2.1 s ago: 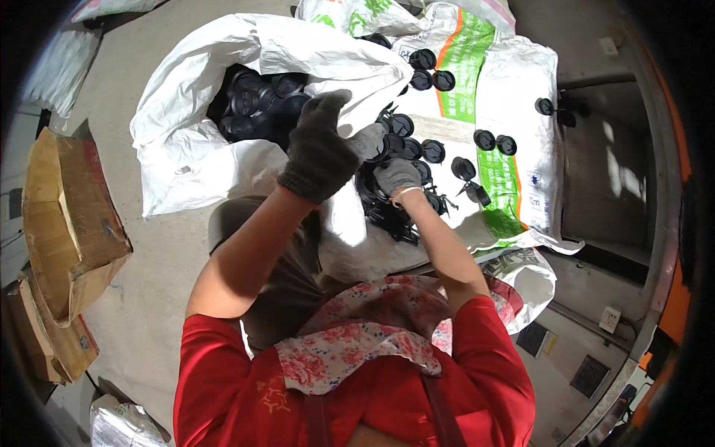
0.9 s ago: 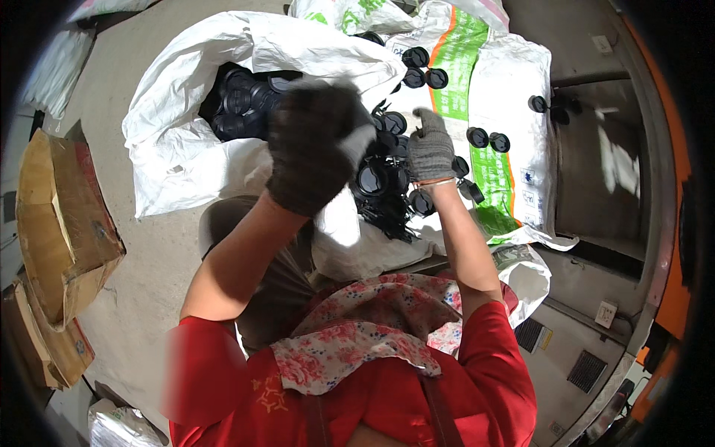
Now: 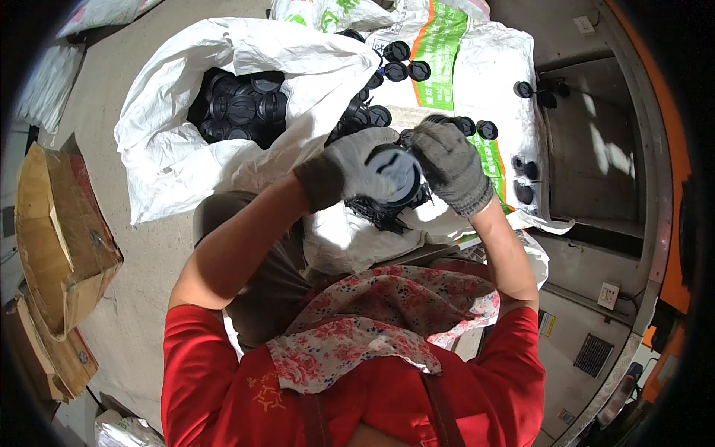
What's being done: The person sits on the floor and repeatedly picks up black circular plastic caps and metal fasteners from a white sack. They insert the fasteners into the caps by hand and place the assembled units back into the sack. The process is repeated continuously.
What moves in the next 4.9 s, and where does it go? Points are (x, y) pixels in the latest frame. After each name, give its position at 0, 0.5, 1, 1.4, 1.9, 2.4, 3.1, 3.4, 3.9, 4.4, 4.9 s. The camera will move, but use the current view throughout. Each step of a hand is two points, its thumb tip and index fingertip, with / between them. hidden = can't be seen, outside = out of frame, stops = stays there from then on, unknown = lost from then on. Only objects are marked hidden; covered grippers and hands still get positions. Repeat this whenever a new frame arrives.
black plastic cap: (392, 174) (388, 151) hidden hidden hidden hidden hidden hidden hidden hidden hidden
black plastic cap: hidden hidden hidden (384, 157) (398, 140) (327, 109) hidden hidden hidden hidden hidden
black plastic cap: hidden hidden hidden (419, 185) (435, 179) hidden hidden hidden hidden hidden hidden
black plastic cap: hidden hidden hidden hidden hidden hidden (387, 149) (394, 145) (390, 128) (316, 91) hidden
black plastic cap: hidden hidden hidden hidden hidden hidden (415, 213) (425, 196) (443, 165) hidden hidden
left hand: (395, 178)/(404, 139) (388, 159)/(385, 120) (351, 116)/(324, 73) (384, 149)/(384, 151) (396, 143)/(402, 120) (344, 124)/(333, 75) (388, 143)/(375, 134) (378, 107)/(401, 120) (378, 145)/(376, 102) (351, 101)/(313, 48) (393, 155)/(375, 111)
right hand: (421, 159)/(412, 132) (429, 98)/(415, 94) (380, 185)/(387, 185) (424, 185)/(426, 175) (488, 140)/(459, 137) (409, 169)/(427, 135) (417, 203)/(403, 175) (420, 158)/(423, 141) (470, 111)/(445, 97) (405, 146)/(406, 140) (431, 180)/(431, 178)

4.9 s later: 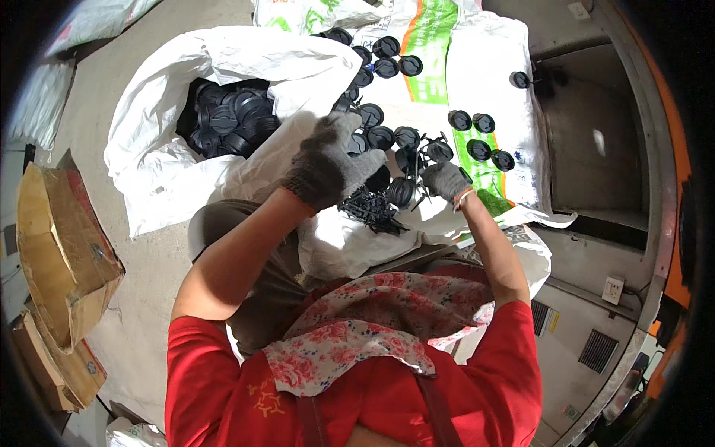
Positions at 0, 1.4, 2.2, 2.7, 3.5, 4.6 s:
black plastic cap: (377, 178) (398, 194) hidden hidden hidden hidden
black plastic cap: (401, 191) (442, 222) hidden hidden hidden hidden
black plastic cap: hidden hidden (374, 143) (394, 170) (377, 165) hidden
left hand: (378, 160)/(356, 115) (403, 191)/(409, 166) (319, 132)/(295, 89) (362, 146)/(363, 158) (379, 154)/(384, 144) (392, 183)/(396, 176)
right hand: (424, 178)/(424, 176) (483, 182)/(459, 187) (385, 156)/(386, 141) (421, 196)/(415, 184) (389, 117)/(385, 102) (411, 179)/(408, 165)

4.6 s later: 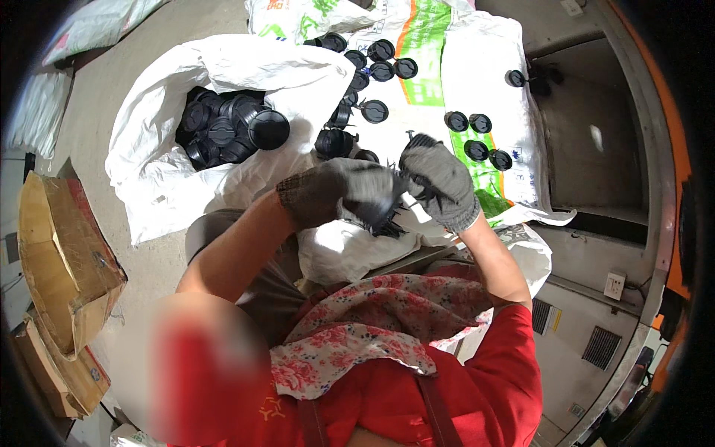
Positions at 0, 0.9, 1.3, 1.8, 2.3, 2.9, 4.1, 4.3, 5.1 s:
black plastic cap: (374, 199) (368, 171) hidden hidden hidden hidden hidden hidden hidden
black plastic cap: hidden hidden hidden (384, 147) (399, 170) (384, 174) hidden hidden hidden
black plastic cap: hidden hidden hidden hidden hidden hidden (375, 151) (363, 176) (364, 176)
black plastic cap: hidden hidden hidden hidden hidden hidden (410, 200) (405, 215) (377, 203)
left hand: (390, 188)/(394, 181) (379, 168)/(366, 139) (285, 133)/(272, 105) (379, 168)/(357, 130) (384, 183)/(389, 161) (383, 176)/(394, 164) (356, 146)/(330, 131) (368, 170)/(373, 164) (366, 187)/(378, 144)
right hand: (410, 183)/(407, 170) (380, 123)/(381, 110) (393, 142)/(403, 107) (414, 183)/(418, 179) (406, 205)/(409, 193) (491, 224)/(479, 232) (408, 188)/(400, 181) (398, 221)/(403, 181) (394, 148)/(391, 130)

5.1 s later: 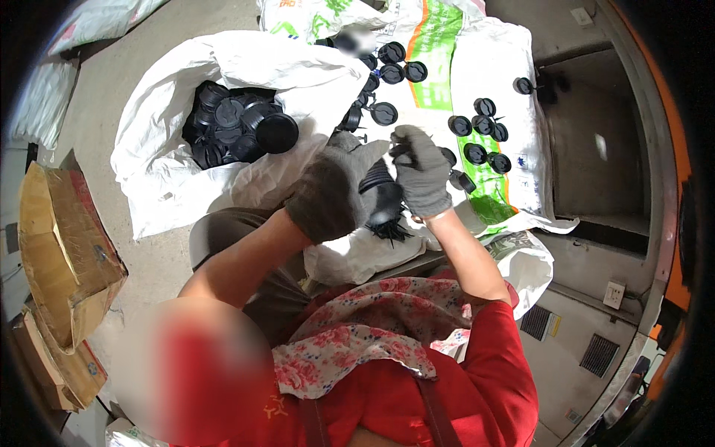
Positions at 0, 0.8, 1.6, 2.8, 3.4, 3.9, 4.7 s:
black plastic cap: hidden hidden hidden hidden (427, 232) (346, 166) hidden
left hand: (376, 189)/(388, 147) (324, 139)/(297, 92) (380, 205)/(396, 189) (317, 135)/(296, 101) (373, 197)/(376, 189) (352, 170)/(337, 122) (331, 144)/(302, 102)
right hand: (403, 150)/(400, 132) (363, 163)/(373, 160) (400, 232)/(404, 228) (351, 164)/(355, 160) (412, 209)/(410, 203) (381, 148)/(375, 128) (365, 177)/(358, 172)

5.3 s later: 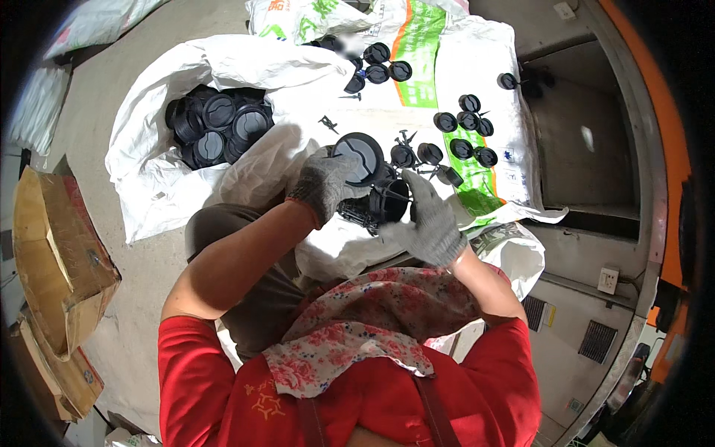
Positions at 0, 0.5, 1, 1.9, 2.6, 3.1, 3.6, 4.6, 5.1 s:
black plastic cap: (357, 159) (355, 132) (326, 145) hidden hidden hidden hidden hidden hidden
black plastic cap: (390, 199) (443, 255) hidden hidden hidden hidden hidden hidden hidden
black plastic cap: hidden (378, 170) (378, 170) (362, 188) (388, 209) (375, 175) (297, 105) hidden hidden
black plastic cap: (402, 155) (402, 155) (404, 169) (407, 211) (414, 254) (415, 196) hidden hidden hidden
black plastic cap: (430, 153) (430, 153) (430, 153) (430, 153) (430, 153) (430, 153) (430, 153) (380, 165) (392, 191)
black plastic cap: (449, 177) (449, 177) (449, 177) (449, 177) (449, 177) (449, 177) (449, 177) (437, 195) (419, 222)
left hand: (359, 192)/(359, 168) (339, 142)/(352, 119) (324, 148)/(324, 114) (362, 183)/(367, 178) (371, 197)/(390, 181) (358, 169)/(367, 153) (289, 119)/(272, 75) (383, 183)/(381, 161) (361, 176)/(369, 163)
right hand: (386, 224)/(404, 172) (456, 180)/(447, 199) (400, 136)/(398, 117) (417, 201)/(419, 166) (406, 209)/(389, 224) (434, 156)/(423, 164) (382, 160)/(385, 140) (402, 201)/(401, 184) (415, 183)/(414, 194)

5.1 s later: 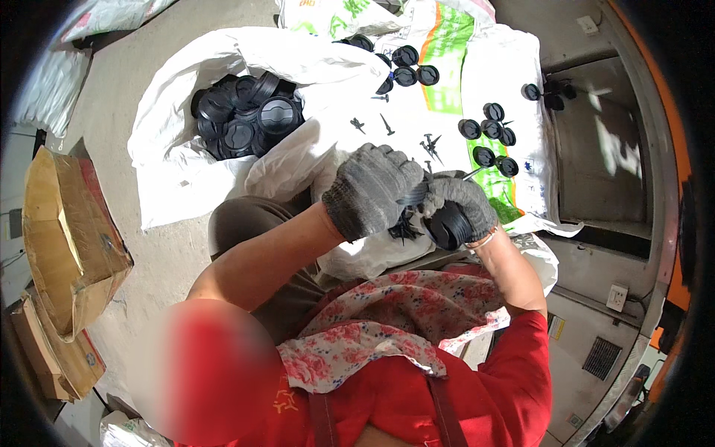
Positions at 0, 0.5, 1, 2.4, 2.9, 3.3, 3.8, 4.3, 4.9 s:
black plastic cap: (413, 192) (383, 162) hidden hidden hidden hidden hidden hidden hidden
bunch of black pointed pins: (404, 226) (404, 226) (376, 199) (379, 195) (546, 213) (509, 279) hidden hidden hidden
left hand: (390, 177)/(398, 164) (395, 177)/(393, 138) (350, 134)/(317, 82) (357, 152)/(357, 116) (343, 146)/(345, 117) (352, 151)/(349, 120) (367, 150)/(373, 116) (350, 155)/(343, 116) (352, 160)/(345, 121)
right hand: (444, 187)/(441, 197) (405, 134)/(399, 113) (368, 206)/(387, 174) (385, 182)/(385, 166) (553, 211)/(551, 198) (521, 265)/(532, 263) (468, 191)/(476, 186) (406, 142)/(418, 146) (382, 197)/(391, 173)

